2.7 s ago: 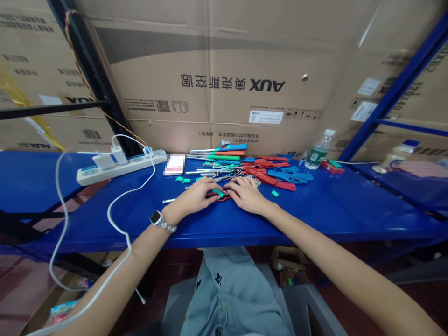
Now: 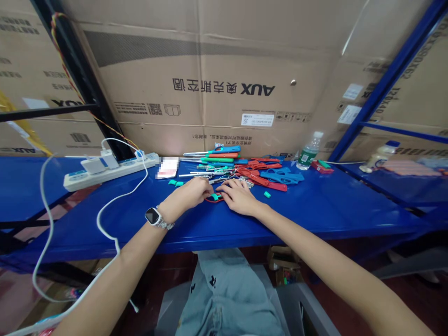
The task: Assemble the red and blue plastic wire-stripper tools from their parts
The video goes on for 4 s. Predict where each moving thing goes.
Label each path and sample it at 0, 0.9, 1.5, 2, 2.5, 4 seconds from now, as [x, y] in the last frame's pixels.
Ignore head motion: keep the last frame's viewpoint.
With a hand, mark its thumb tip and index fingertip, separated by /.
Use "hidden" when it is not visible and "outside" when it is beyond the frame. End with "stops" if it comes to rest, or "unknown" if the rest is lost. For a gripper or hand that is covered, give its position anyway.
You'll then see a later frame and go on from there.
left hand: [210, 193]/[211, 199] [206, 198]/[210, 195] [208, 197]/[211, 198] [208, 198]/[210, 202] [206, 198]/[211, 200] [211, 202]/[213, 205]
right hand: [222, 193]/[216, 191] [211, 200]/[212, 197] [214, 200]/[216, 199] [217, 200]/[215, 197] [218, 199]/[214, 198] [219, 196]/[216, 200]

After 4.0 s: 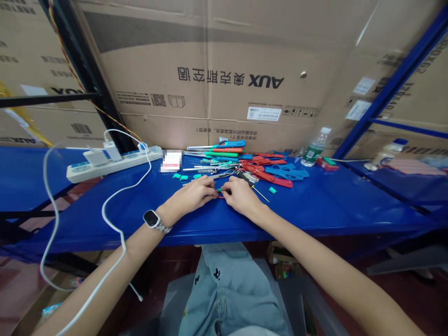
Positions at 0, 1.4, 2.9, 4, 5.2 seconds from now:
left hand: [216, 196]/[218, 200] [213, 185]/[214, 189] [219, 195]/[219, 200] [220, 197]/[220, 201] [218, 196]/[220, 182]
right hand: [224, 191]/[221, 194] [224, 191]/[221, 190] [226, 191]/[221, 190] [227, 193]/[226, 186] [229, 195]/[230, 196]

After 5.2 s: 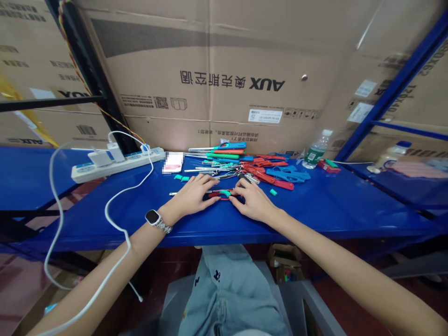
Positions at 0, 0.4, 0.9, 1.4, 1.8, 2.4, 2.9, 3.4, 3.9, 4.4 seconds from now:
left hand: [219, 198]/[221, 184] [223, 194]/[222, 192] [219, 191]/[221, 191] [216, 192]/[217, 195] [221, 190]/[224, 190] [221, 194]/[223, 192] [221, 194]/[223, 190] [220, 194]/[222, 189] [216, 193]/[219, 193] [216, 192]/[215, 195]
right hand: [229, 197]/[230, 198] [227, 198]/[230, 199] [227, 197]/[230, 197] [227, 198]/[228, 197] [227, 198]/[227, 198] [231, 195]/[228, 195] [237, 190]/[234, 190] [240, 191]/[238, 191] [227, 190]/[225, 191] [229, 191]/[228, 193]

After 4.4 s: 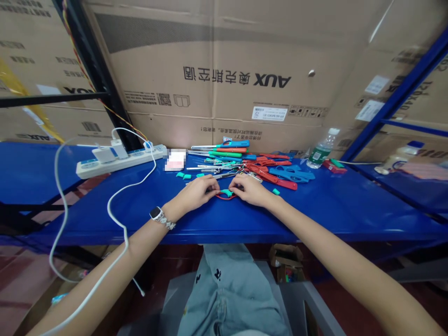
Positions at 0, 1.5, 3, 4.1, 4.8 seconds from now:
left hand: [218, 190]/[218, 193] [220, 187]/[224, 186] [211, 190]/[221, 189] [234, 195]/[234, 188] [233, 196]/[233, 183]
right hand: [232, 189]/[230, 192] [228, 186]/[228, 188] [228, 186]/[227, 189] [239, 190]/[239, 190] [242, 186]/[239, 185]

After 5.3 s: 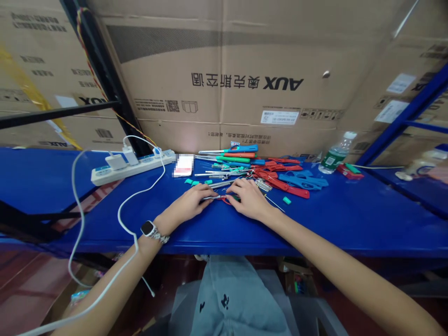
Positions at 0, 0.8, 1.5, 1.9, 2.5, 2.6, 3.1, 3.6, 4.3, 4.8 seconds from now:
red handle shell with metal tube and green trigger: [223, 198] [221, 199] [239, 199] [239, 199] [239, 199] [239, 199] [239, 199] [239, 199] [228, 200] [233, 199]
red plastic handle cover: hidden hidden hidden [272, 180] [269, 174] [273, 172] [250, 185] [236, 196] [235, 198] [239, 197]
left hand: [213, 199]/[220, 198] [214, 199]/[217, 203] [224, 191]/[227, 189] [260, 184]/[260, 186] [252, 176]/[252, 179] [250, 173]/[251, 173] [235, 180]/[233, 180] [218, 180]/[217, 184] [220, 186]/[219, 190] [237, 205]/[233, 197]
right hand: [226, 197]/[227, 196] [225, 197]/[224, 200] [246, 189]/[242, 191] [278, 190]/[275, 188] [269, 178]/[268, 173] [272, 175]/[270, 169] [249, 184]/[242, 184] [239, 201]/[235, 193] [238, 204]/[234, 197] [241, 201]/[236, 194]

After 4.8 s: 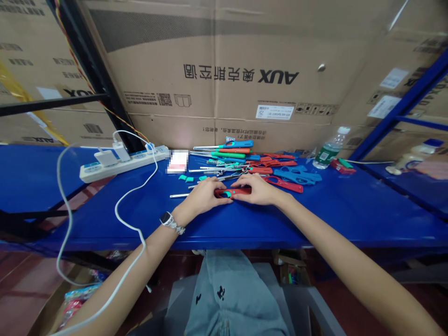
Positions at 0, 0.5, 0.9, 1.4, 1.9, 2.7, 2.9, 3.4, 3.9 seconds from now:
red handle shell with metal tube and green trigger: [228, 195] [231, 194] [218, 194] [222, 188] [215, 178] [178, 182] [179, 184] [174, 185] [180, 183]
red plastic handle cover: [234, 192] [235, 194] [221, 193] [224, 188] [216, 180] [153, 195] [153, 196] [147, 198] [154, 194]
left hand: [232, 201]/[227, 192] [230, 202]/[226, 192] [227, 202]/[225, 194] [225, 192]/[217, 169] [230, 171]/[233, 176] [191, 177]/[191, 176] [193, 178]/[191, 180] [188, 179]/[185, 181] [193, 177]/[191, 180]
right hand: [236, 197]/[231, 189] [242, 191]/[241, 195] [223, 187]/[224, 187] [228, 182]/[230, 189] [223, 180]/[216, 188] [200, 177]/[206, 178] [202, 173]/[207, 177] [199, 178]/[205, 180] [235, 168]/[239, 170]

